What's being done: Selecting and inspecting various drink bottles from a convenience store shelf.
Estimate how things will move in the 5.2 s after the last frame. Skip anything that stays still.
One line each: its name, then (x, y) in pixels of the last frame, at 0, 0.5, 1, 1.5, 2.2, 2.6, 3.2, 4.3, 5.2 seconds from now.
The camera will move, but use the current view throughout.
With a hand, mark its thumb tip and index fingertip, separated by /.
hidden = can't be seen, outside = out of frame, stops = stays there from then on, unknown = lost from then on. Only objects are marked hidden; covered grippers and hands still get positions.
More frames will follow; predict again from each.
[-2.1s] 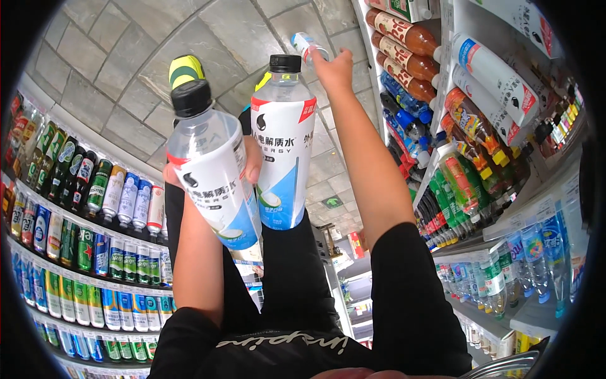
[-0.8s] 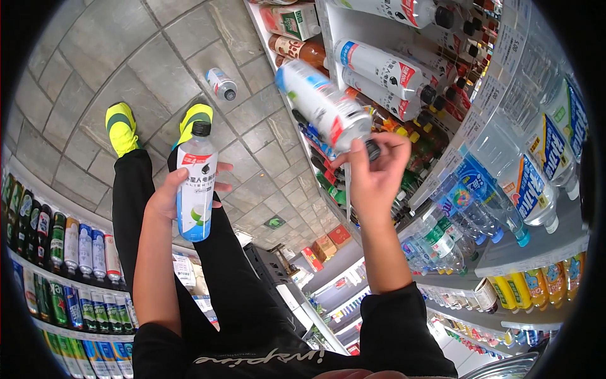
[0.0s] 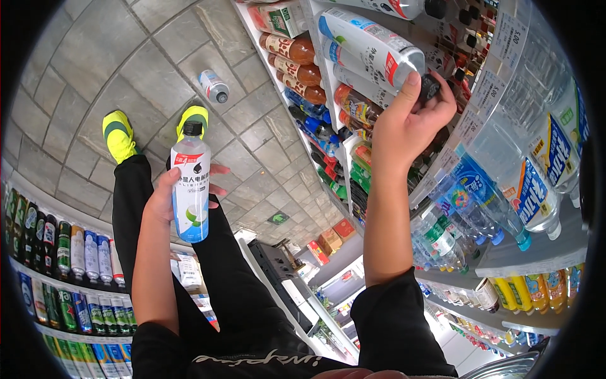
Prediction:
white and blue electrolyte water bottle: (374, 52) (394, 37) (405, 41) (414, 39) (419, 38) (422, 36) (425, 36) (415, 30) (415, 30)
white and blue electrolyte water bottle: (191, 186) (191, 186) (190, 176) (192, 172) (194, 171) (199, 173) (199, 174) (208, 183) (276, 145)
left hand: (173, 171)/(214, 157) (176, 168)/(216, 160) (173, 149)/(217, 148) (179, 144)/(220, 147) (184, 144)/(222, 144) (189, 144)/(223, 148) (191, 145)/(225, 149) (194, 147)/(229, 168) (180, 144)/(211, 136)
right hand: (412, 75)/(434, 75) (427, 46)/(446, 58) (439, 48)/(448, 59) (441, 46)/(453, 54) (443, 49)/(453, 51) (446, 47)/(458, 50) (447, 44)/(457, 47) (221, 127)/(228, 118) (304, 193)/(327, 172)

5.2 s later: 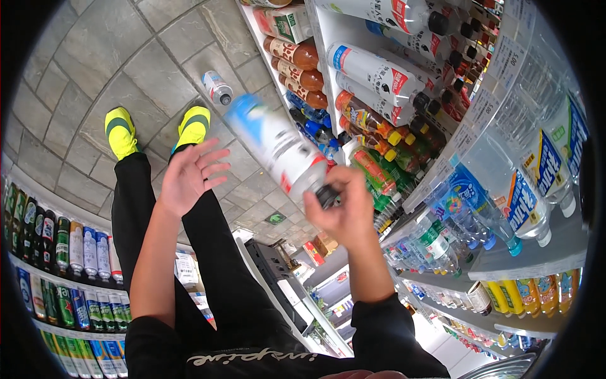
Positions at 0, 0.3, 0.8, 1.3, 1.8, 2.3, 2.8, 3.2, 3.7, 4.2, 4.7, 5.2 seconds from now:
white and blue electrolyte water bottle: (279, 150) (355, 99) (374, 67) (386, 41) (392, 40) (398, 41) stops
white and blue electrolyte water bottle: (218, 88) (218, 88) (218, 88) (218, 88) (218, 88) (218, 88) (216, 86) (216, 86) (247, 97) (358, 67) (367, 52) (368, 40)
left hand: (185, 145)/(215, 138) (195, 155)/(222, 149) (198, 160)/(223, 152) (198, 160)/(223, 154) (198, 156)/(225, 151) (196, 151)/(222, 146) (192, 145)/(219, 139) (191, 142)/(217, 135) (192, 142)/(216, 136) (194, 141)/(217, 137) (196, 143)/(218, 139) (197, 145)/(219, 140)
right hand: (305, 196)/(328, 177) (387, 135)/(409, 129) (417, 89)/(433, 91) (424, 53)/(442, 60) (432, 54)/(447, 63) (262, 141)/(279, 116) (222, 103)/(235, 90) (223, 102)/(232, 93) (263, 126)/(281, 112) (386, 105)/(410, 99) (405, 80)/(422, 80) (409, 57)/(454, 61)

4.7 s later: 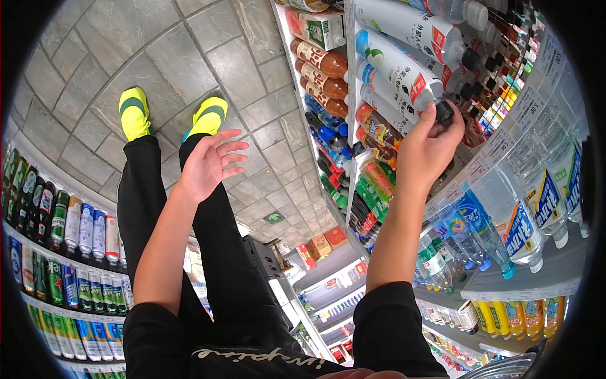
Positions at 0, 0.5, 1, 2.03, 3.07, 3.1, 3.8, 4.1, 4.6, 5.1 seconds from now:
white lime-label electrolyte water bottle: (414, 28) (414, 28) (410, 30) (248, 192) outside outside hidden hidden hidden hidden
left hand: (216, 135)/(239, 134) (217, 137)/(239, 135) (216, 141)/(239, 139) (211, 146)/(233, 150) unknown
right hand: (431, 105)/(444, 107) (437, 84)/(476, 93) (452, 47)/(473, 57) (268, 236)/(280, 218) outside outside unknown

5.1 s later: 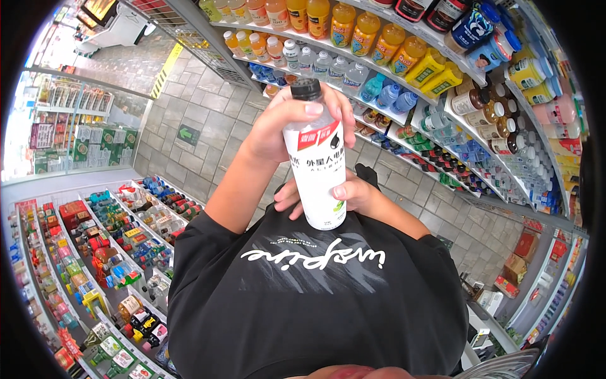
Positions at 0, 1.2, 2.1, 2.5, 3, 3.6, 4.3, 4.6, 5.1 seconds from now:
white lime-label electrolyte water bottle: (317, 159) (339, 141) (343, 150) (336, 146) (320, 151) (321, 183) (336, 158) (351, 160) (373, 169)
left hand: (308, 106)/(335, 116) (343, 165)/(334, 136) (342, 173)/(339, 146) (334, 172)/(331, 142) (322, 181)/(320, 147) (301, 212)/(323, 174) (310, 187)/(322, 145) (319, 183)/(335, 146) (357, 204)/(367, 157)
right hand: (340, 186)/(288, 171) (360, 133)/(324, 136) (363, 142)/(333, 138) (357, 137)/(327, 139) (333, 148)/(320, 147) (314, 188)/(309, 175) (342, 160)/(328, 150) (352, 167)/(352, 155) (374, 167)/(370, 152)

